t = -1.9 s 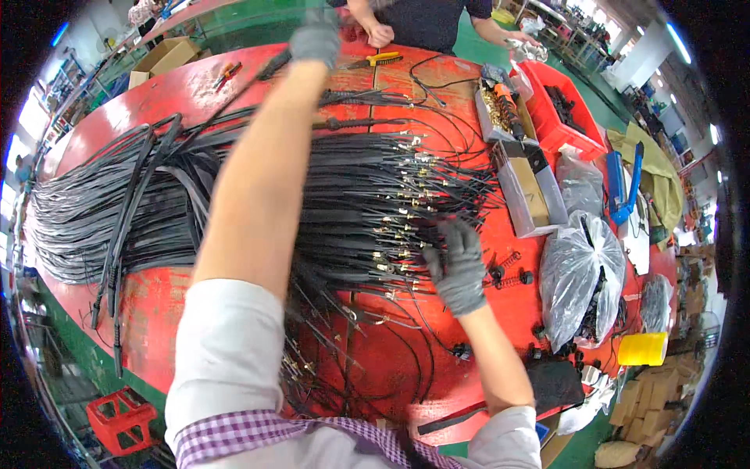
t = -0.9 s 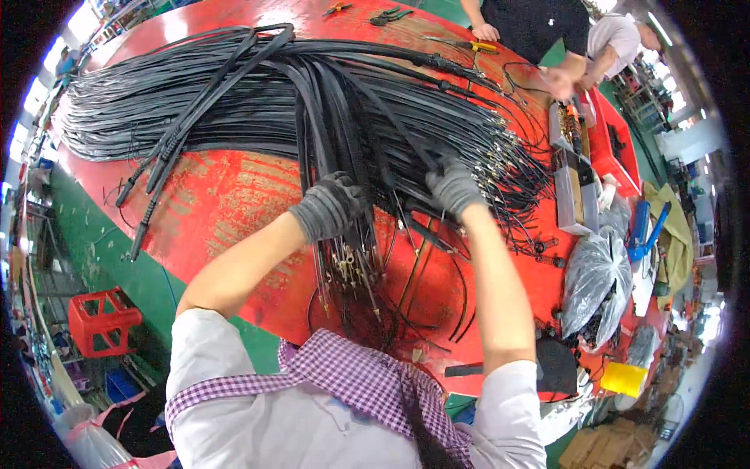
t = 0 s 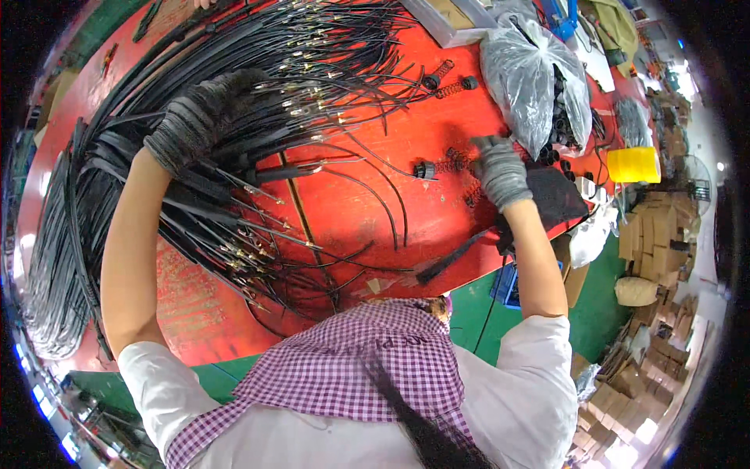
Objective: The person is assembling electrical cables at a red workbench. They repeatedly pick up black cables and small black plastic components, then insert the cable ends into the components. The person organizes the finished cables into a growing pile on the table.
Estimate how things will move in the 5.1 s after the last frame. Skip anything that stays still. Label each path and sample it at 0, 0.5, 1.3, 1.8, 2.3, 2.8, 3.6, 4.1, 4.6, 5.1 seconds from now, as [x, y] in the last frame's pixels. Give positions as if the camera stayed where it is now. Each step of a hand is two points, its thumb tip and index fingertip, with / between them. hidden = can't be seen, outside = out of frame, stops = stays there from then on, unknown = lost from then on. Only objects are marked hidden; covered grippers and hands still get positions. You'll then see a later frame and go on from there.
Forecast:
black cable with metal terminals: [138, 143] [129, 130] [111, 143] [81, 159] [86, 152] [90, 152] [91, 135] [125, 120] [146, 118] [154, 115]
black spiral strain-relief cap: [431, 169] [450, 161] [404, 159] [393, 116] [404, 107] [409, 115] [451, 85] [462, 83] [426, 139] [427, 129]
black plastic threaded connector: hidden [476, 137] hidden hidden hidden [429, 160] [487, 144] [507, 136] [477, 166] [478, 159]
left hand: [251, 101]/[262, 83] [271, 78]/[280, 62] [252, 65]/[264, 49] [208, 48]/[222, 24] [221, 57]/[233, 35] [223, 65]/[236, 43] [256, 83]/[283, 48] [315, 79]/[338, 61] [325, 112]/[334, 102] [331, 109]/[352, 98]
right hand: [472, 159]/[468, 136] [451, 156]/[463, 127] [401, 175]/[400, 162] [384, 127]/[391, 119] [396, 123]/[399, 110] [428, 131]/[397, 143] [474, 104]/[441, 136] [485, 86]/[455, 131] [445, 152]/[441, 172] [450, 137]/[437, 172]

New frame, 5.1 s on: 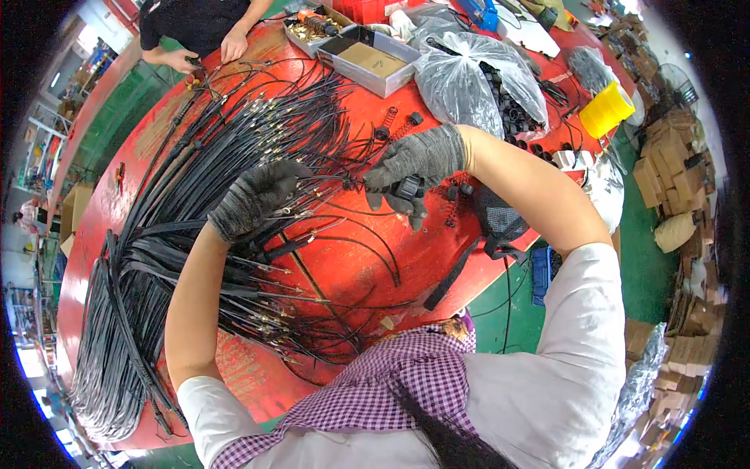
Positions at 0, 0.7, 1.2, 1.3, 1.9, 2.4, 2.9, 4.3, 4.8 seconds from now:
black cable with metal terminals: [176, 224] [174, 228] [181, 223] [182, 225] [183, 225] [177, 223] [172, 232] [168, 232] [165, 236]
black spiral strain-relief cap: [354, 183] [349, 176] [334, 192] [327, 193] hidden hidden hidden hidden hidden
black plastic threaded connector: [408, 188] [402, 187] [385, 199] [377, 199] [353, 220] [337, 201] [328, 203] [249, 216] [246, 223]
left hand: [294, 192]/[306, 179] [304, 191]/[314, 182] [317, 204]/[324, 190] [311, 207]/[316, 190] [292, 219]/[295, 199] [275, 207]/[277, 195] [261, 214]/[267, 198] [233, 231]/[234, 212] [235, 235]/[230, 224]
right hand: [372, 182]/[383, 211] [365, 174]/[368, 206] [345, 193]/[356, 219] [342, 190]/[353, 217] [330, 219]/[337, 218] [331, 213]/[335, 197] [326, 217]/[334, 196] [257, 229]/[259, 210] [253, 234]/[265, 228]

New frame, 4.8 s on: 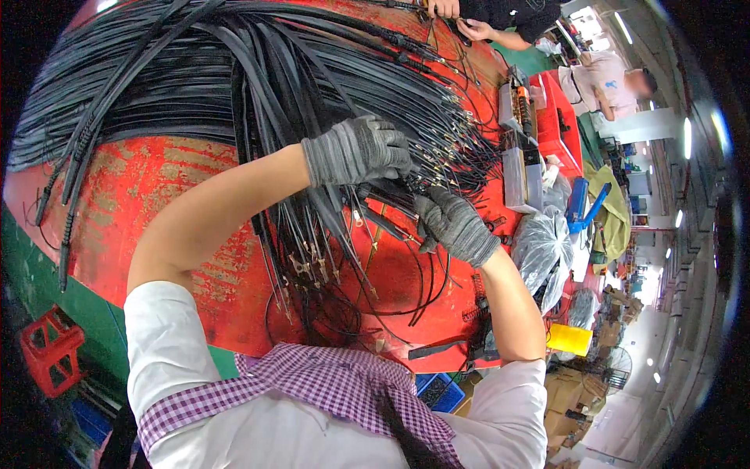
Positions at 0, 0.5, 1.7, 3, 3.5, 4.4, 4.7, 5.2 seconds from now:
black cable with metal terminals: [328, 76] [316, 72] [320, 62] [280, 37] [335, 74] [342, 50] [339, 40] [340, 57]
black spiral strain-relief cap: hidden hidden hidden [345, 118] [356, 106] [376, 84] [375, 87] [372, 93]
black plastic threaded connector: [415, 184] [415, 192] [403, 169] [356, 122] hidden hidden hidden hidden
left hand: [390, 175]/[402, 166] [390, 171]/[389, 163] [397, 155]/[393, 151] [331, 90]/[352, 84] [392, 175]/[422, 166] [449, 140]/[440, 125] [443, 149]/[437, 143] [444, 147]/[441, 135]
right hand: [418, 203]/[415, 204] [420, 203]/[434, 190] [407, 182]/[420, 175] [351, 89]/[342, 114] [418, 210]/[408, 207] [485, 201]/[491, 194] [494, 178]/[490, 173] [493, 189]/[490, 168]

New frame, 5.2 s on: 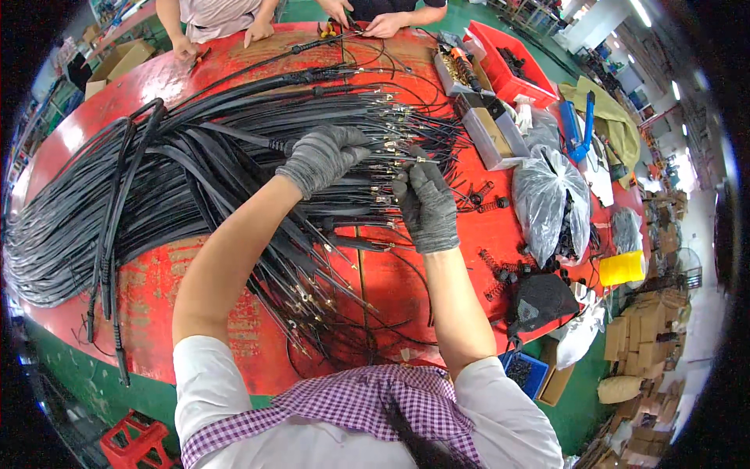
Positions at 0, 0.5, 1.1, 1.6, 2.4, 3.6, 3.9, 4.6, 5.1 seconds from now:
black cable with metal terminals: [240, 135] [241, 132] [236, 134] [237, 134] [240, 134] [243, 150] [242, 152] [235, 143] [232, 145]
black spiral strain-relief cap: [281, 147] [282, 143] [279, 145] [279, 145] [282, 146] [276, 158] [273, 159] stops
black plastic threaded connector: hidden [294, 145] [291, 147] [291, 147] [294, 148] [290, 158] [287, 161] [291, 163] [290, 166]
left hand: [364, 155]/[360, 145] [364, 151]/[360, 140] [365, 153]/[360, 141] [366, 152]/[361, 140] [366, 157]/[361, 147] [364, 170]/[363, 157] [362, 174]/[360, 160] [352, 170]/[380, 150] [352, 178]/[373, 163]
right hand: [420, 168]/[414, 150] [428, 182]/[412, 169] [446, 173]/[408, 175] [447, 175]/[411, 176] [443, 184]/[409, 175] [447, 193]/[405, 190] [417, 189]/[401, 184] [385, 185]/[379, 201] [385, 177]/[379, 190]

